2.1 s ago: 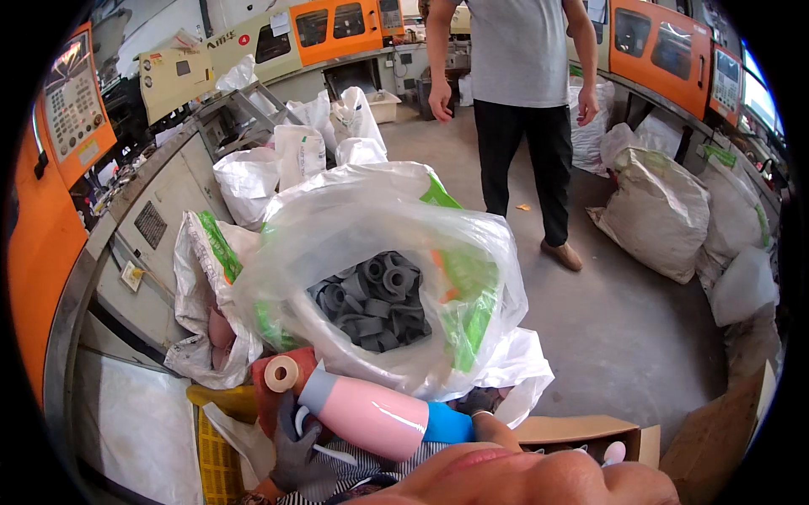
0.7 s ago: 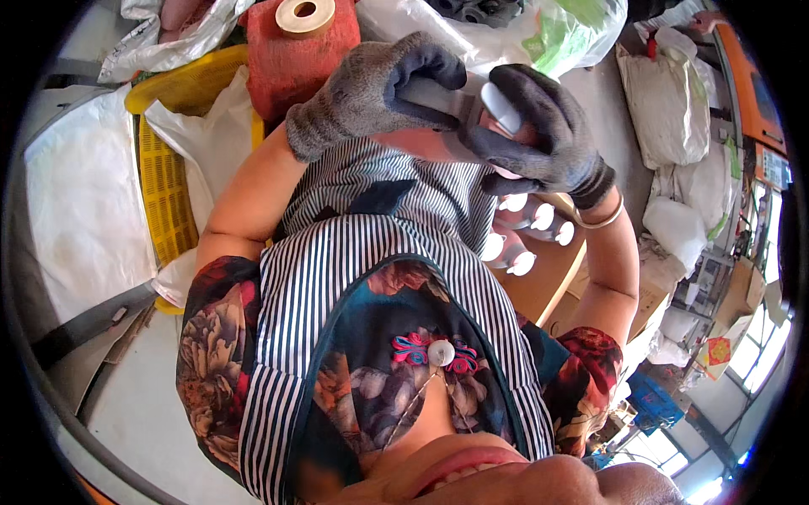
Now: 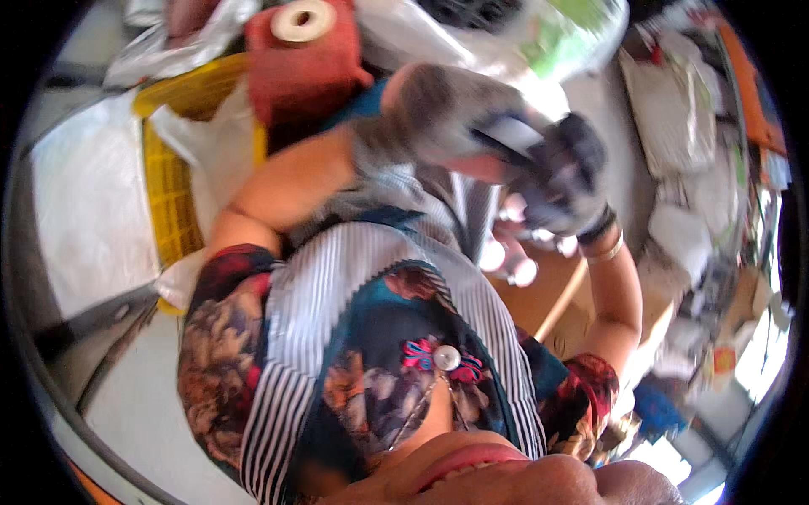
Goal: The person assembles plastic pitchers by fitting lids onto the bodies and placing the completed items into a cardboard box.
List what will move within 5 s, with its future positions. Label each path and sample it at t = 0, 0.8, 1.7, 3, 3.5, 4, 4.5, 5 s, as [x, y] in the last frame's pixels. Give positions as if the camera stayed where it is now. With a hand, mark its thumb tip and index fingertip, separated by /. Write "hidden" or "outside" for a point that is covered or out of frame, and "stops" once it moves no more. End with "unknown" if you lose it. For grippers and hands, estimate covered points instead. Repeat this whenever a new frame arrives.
pink pitcher with grey handle: [461, 136] [420, 38] [396, 135] [440, 48] [558, 152] [521, 322] [513, 268] [520, 269]
pink pitcher lid: [515, 108] [516, 81] [476, 147] [507, 78] hidden hidden hidden [531, 283]
left hand: [506, 154]/[524, 131] [445, 110]/[462, 71] [390, 107]/[412, 66] [481, 97]/[490, 67] [566, 163]/[623, 122] [473, 127]/[503, 108] [449, 121]/[471, 104] [442, 129]/[468, 112]
right hand: [540, 187]/[542, 158] [578, 131]/[596, 78] [480, 203]/[519, 95] [507, 120]/[545, 72] [643, 169]/[661, 141] [551, 309]/[553, 319] [508, 286]/[510, 277] [499, 295]/[511, 292]

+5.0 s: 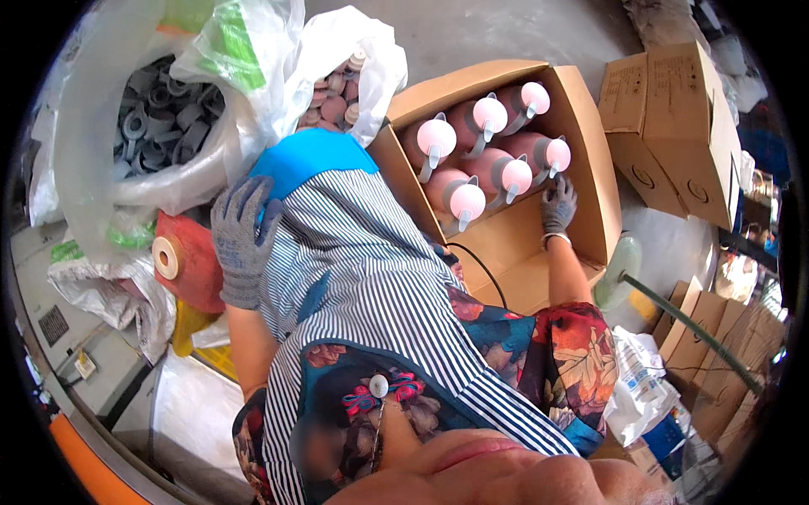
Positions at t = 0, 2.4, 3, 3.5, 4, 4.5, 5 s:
pink pitcher body shell: hidden hidden [190, 417] [188, 320] [152, 401] [185, 313] [204, 298]
thin pink plastic sprue: hidden hidden hidden hidden [158, 345] [166, 295] [185, 234]
left hand: [277, 208]/[268, 181] [174, 306]/[177, 296] [237, 414]/[236, 387] [199, 350]/[203, 340] [203, 347]/[172, 347] [269, 272]/[249, 247] [169, 240]/[188, 247]
right hand: [541, 193]/[550, 180] [253, 134]/[234, 119] [241, 106]/[231, 108] [261, 86]/[251, 83] [225, 314]/[156, 267] [292, 255]/[225, 194] [301, 253]/[238, 186]

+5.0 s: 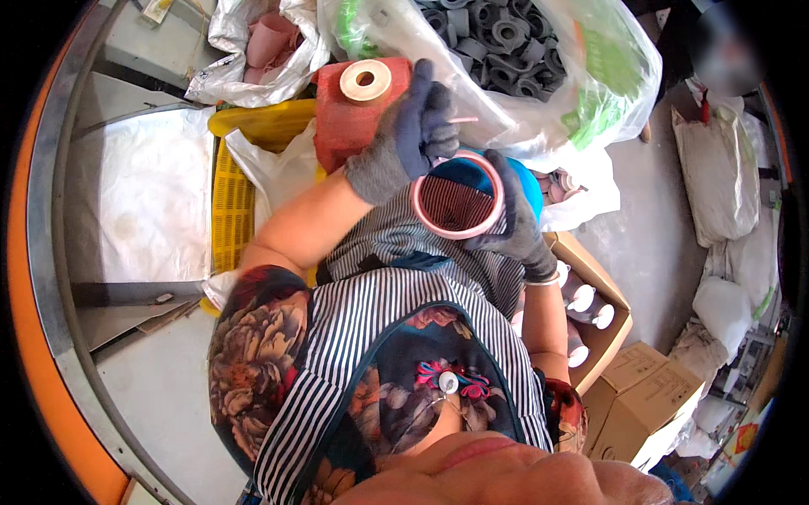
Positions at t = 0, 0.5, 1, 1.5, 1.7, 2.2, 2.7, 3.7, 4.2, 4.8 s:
pink pitcher body shell: [458, 194] [438, 199] [418, 208] [396, 192] [399, 177] [425, 170] [476, 277] stops
grey pitcher collar with handle and spout: hidden hidden hidden hidden hidden [526, 48] [484, 118] [372, 158] [383, 152] [396, 160]
left hand: [444, 98]/[442, 125] [250, 30]/[247, 17] [418, 176]/[452, 154] [339, 146]/[361, 136] [352, 131]/[380, 125] [389, 112]/[419, 109] [475, 150]/[472, 119] [367, 142]/[367, 134] [382, 135]/[385, 122] [396, 138]/[393, 132]
right hand: [468, 247]/[501, 156] [472, 240]/[512, 157] [483, 234]/[462, 164] [463, 47]/[463, 46] [479, 35]/[479, 21] [548, 48]/[542, 37] [498, 115]/[484, 105] [443, 125]/[432, 123] [412, 125]/[410, 111] [411, 118]/[410, 117]

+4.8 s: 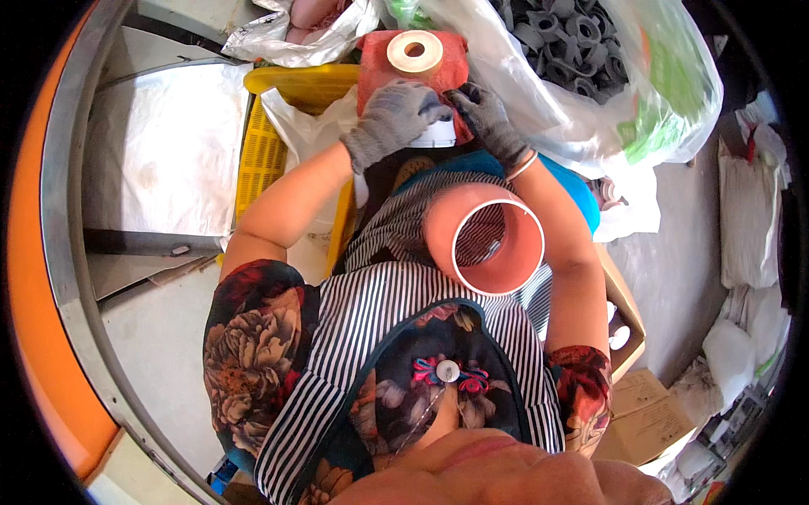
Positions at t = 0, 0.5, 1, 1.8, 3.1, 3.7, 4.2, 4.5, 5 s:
pink pitcher body shell: [484, 237] [484, 237] [484, 237] [482, 207] [477, 223] [470, 232] [420, 183] [346, 81] [432, 71]
grey pitcher collar with handle and spout: [432, 130] [415, 53] [492, 17] [597, 118] [529, 163] [520, 167] [399, 96] [298, 37] [448, 20]
round cream disc with center hole: [415, 50] [415, 50] [415, 50] [415, 50] [415, 50] [415, 50] [415, 50] [438, 11] hidden
left hand: [435, 109]/[433, 104] [377, 33]/[390, 24] [453, 4]/[473, 1] [503, 142]/[524, 141] [503, 155]/[528, 140] [507, 178]/[524, 163] [385, 136]/[381, 84] [327, 68]/[290, 29] [455, 63]/outside
right hand: [453, 96]/[453, 95] [489, 139]/[480, 129] [493, 97]/[520, 32] [630, 157]/[627, 145] [567, 171]/[558, 176] [558, 185]/[554, 179] [482, 74]/[484, 50] [460, 53]/[475, 39] outside

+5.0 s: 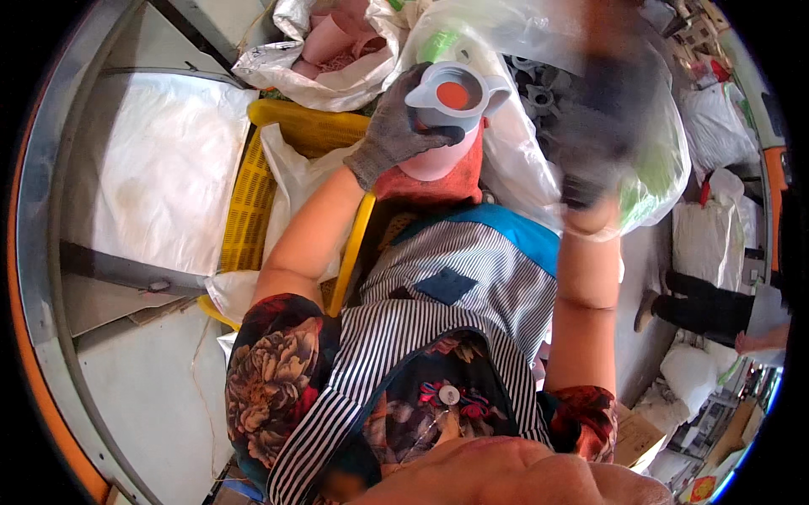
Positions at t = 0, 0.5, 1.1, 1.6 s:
pink pitcher body shell: [436, 149] [415, 141] [425, 177] [503, 248]
grey pitcher collar with handle and spout: [451, 97] [426, 102] [373, 171] [497, 200]
round cream disc with center hole: [604, 28] [517, 111] [435, 129] [435, 129]
left hand: [452, 138]/[426, 69] [485, 79]/[483, 49] [394, 249]/[410, 238] [458, 263]/[483, 259]
right hand: [493, 84]/[504, 46] [537, 102]/[540, 91] [479, 141]/[479, 118] [540, 232]/[546, 232]

